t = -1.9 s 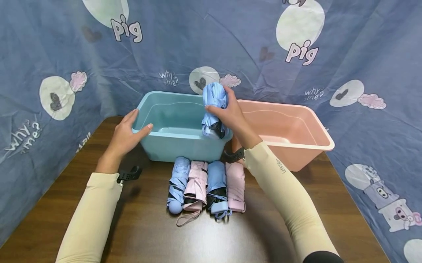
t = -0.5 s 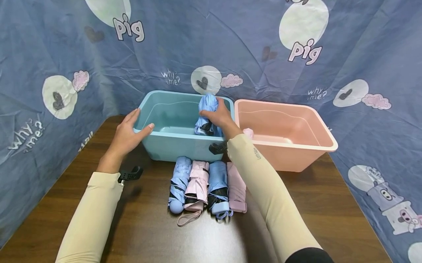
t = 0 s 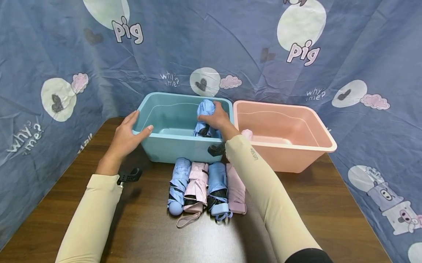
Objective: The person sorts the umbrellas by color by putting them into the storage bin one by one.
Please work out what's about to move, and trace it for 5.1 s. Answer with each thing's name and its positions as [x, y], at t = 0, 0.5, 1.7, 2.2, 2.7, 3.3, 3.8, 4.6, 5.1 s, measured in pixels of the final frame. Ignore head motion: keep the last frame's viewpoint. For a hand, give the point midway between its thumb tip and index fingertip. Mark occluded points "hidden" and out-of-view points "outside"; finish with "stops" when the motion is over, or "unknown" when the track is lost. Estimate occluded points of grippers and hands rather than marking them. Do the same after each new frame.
light blue ruffled folded umbrella: [206, 119] [167, 128] stops
right hand: [201, 109] [201, 112] [199, 110] [198, 109] [197, 115] [208, 131] [220, 145] [233, 167] [236, 173]

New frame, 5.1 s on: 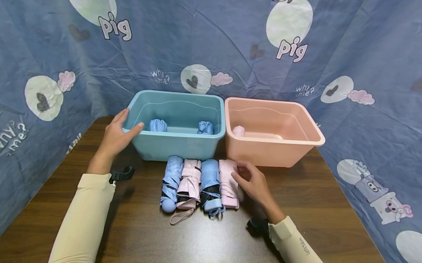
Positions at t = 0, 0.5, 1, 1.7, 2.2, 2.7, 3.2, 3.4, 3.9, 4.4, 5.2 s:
pale pink flat folded umbrella: [229, 184] [229, 184] [229, 184] [229, 184] [229, 184] [234, 187] [235, 187] [235, 187] [232, 186] [234, 187] [248, 185]
right hand: [228, 169] [227, 171] [225, 172] [220, 170] [220, 169] [224, 172] [223, 173] [223, 172] [224, 171] [227, 173] [242, 170]

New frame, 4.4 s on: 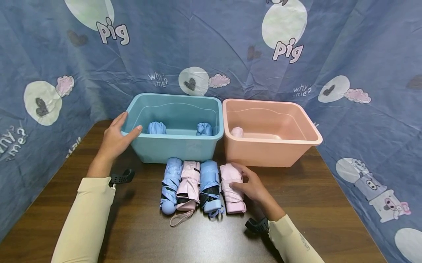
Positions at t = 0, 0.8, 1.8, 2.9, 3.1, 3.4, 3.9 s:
pale pink flat folded umbrella: [233, 188] [246, 185] [271, 154] [269, 116] [268, 117] [267, 119] [265, 123]
right hand: [226, 174] [240, 170] [266, 138] [266, 104] [265, 105] [264, 109] [260, 113]

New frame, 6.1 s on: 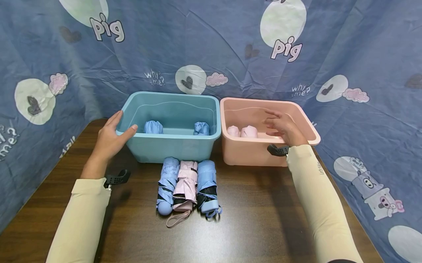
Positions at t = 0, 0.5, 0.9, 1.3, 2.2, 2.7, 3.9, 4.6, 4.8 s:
right hand: [258, 116] [258, 115] [260, 110] [262, 109] [246, 128] [228, 150] [208, 167] [200, 170] [197, 171]

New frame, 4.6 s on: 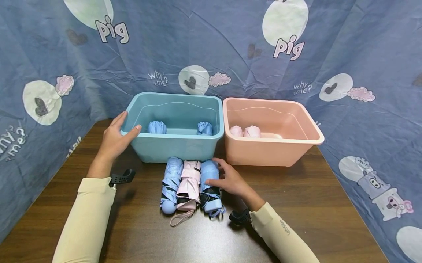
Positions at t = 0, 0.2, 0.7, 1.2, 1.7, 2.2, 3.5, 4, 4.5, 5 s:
blue and black flat folded umbrella: [210, 188] [210, 188] [210, 187] [211, 187] [214, 187] [215, 186] [214, 184] [213, 182] [209, 168] [207, 138]
right hand: [203, 169] [200, 170] [195, 171] [197, 172] [200, 171] [203, 169] [201, 166] [200, 164] [196, 147] [197, 118]

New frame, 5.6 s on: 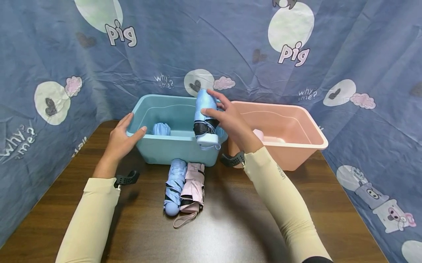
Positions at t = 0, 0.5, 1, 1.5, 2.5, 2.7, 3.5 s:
blue and black flat folded umbrella: [206, 118] [203, 114] [200, 116] [200, 121] [182, 132] stops
right hand: [200, 100] [197, 97] [193, 102] [191, 109] stops

